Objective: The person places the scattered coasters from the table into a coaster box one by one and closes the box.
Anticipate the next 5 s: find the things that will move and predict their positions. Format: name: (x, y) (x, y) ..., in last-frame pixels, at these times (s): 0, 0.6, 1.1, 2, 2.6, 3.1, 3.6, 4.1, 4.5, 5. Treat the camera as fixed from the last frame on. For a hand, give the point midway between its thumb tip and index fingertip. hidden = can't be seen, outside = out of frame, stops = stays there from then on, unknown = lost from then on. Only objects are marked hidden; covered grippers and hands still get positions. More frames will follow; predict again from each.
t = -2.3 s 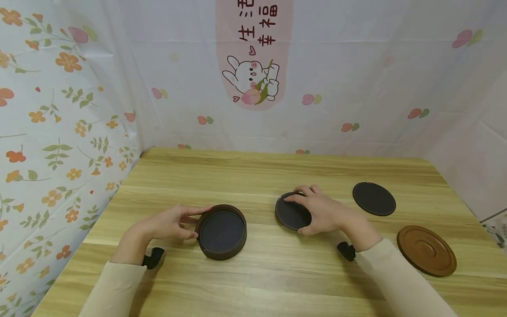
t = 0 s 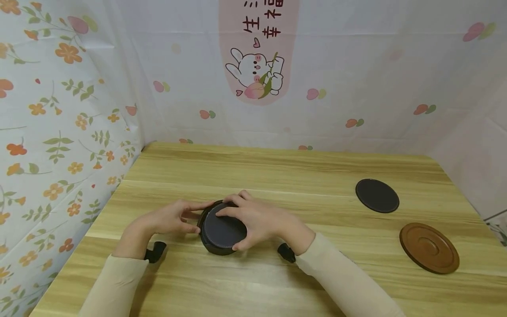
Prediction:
right hand: (226, 232) (220, 232) (220, 229) (254, 216) (296, 203) (326, 194) (347, 188) (359, 189) (366, 193) (369, 196)

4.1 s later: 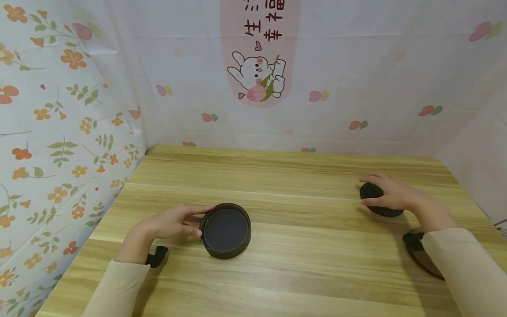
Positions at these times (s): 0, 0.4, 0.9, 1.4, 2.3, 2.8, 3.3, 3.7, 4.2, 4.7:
round black coaster: (382, 199) (381, 199) (381, 198) (380, 198) (369, 199) (362, 201) (353, 202) (344, 203) (328, 205) (309, 207)
right hand: (363, 192) (370, 197) (374, 199) (375, 199) (366, 201) (359, 204) (349, 205) (341, 206) (326, 208) (308, 210)

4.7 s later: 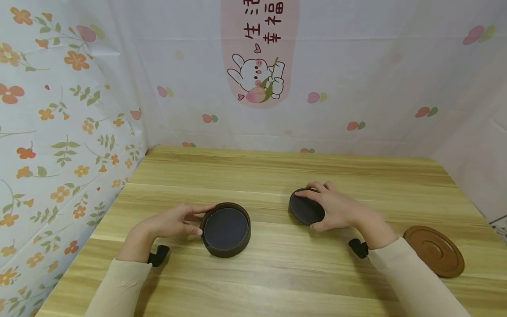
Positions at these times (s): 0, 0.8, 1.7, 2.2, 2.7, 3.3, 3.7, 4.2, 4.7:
round black coaster: (308, 206) (276, 214) (236, 222) (224, 224) stops
right hand: (307, 209) (273, 219) (234, 228) (222, 231) (218, 234) (246, 223) (286, 213) (339, 209) (384, 216)

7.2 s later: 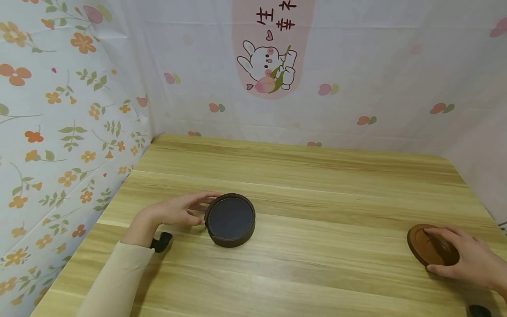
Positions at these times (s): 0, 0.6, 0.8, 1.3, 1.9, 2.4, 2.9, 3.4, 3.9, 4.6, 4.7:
round brown wooden lid: (436, 248) (428, 245) (424, 243) (411, 236) (391, 225) (373, 219) (353, 212) (327, 209) (309, 206) (285, 205) (282, 205)
right hand: (432, 248) (425, 245) (420, 242) (407, 236) (387, 230) (369, 223) (350, 217) (326, 213) (307, 211) (284, 211) (281, 211)

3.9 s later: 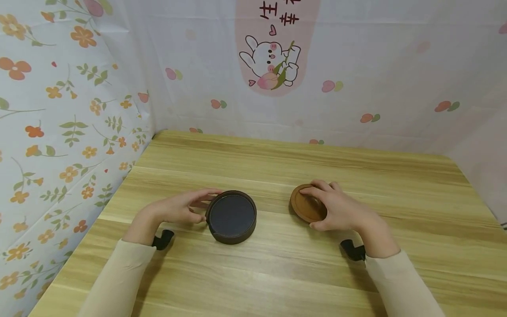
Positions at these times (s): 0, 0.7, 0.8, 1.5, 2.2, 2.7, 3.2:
round brown wooden lid: (311, 204) (288, 203) (285, 203) (269, 204) (247, 207) (233, 211) (229, 211)
right hand: (309, 209) (285, 209) (283, 209) (267, 210) (245, 214) (229, 219) (226, 220)

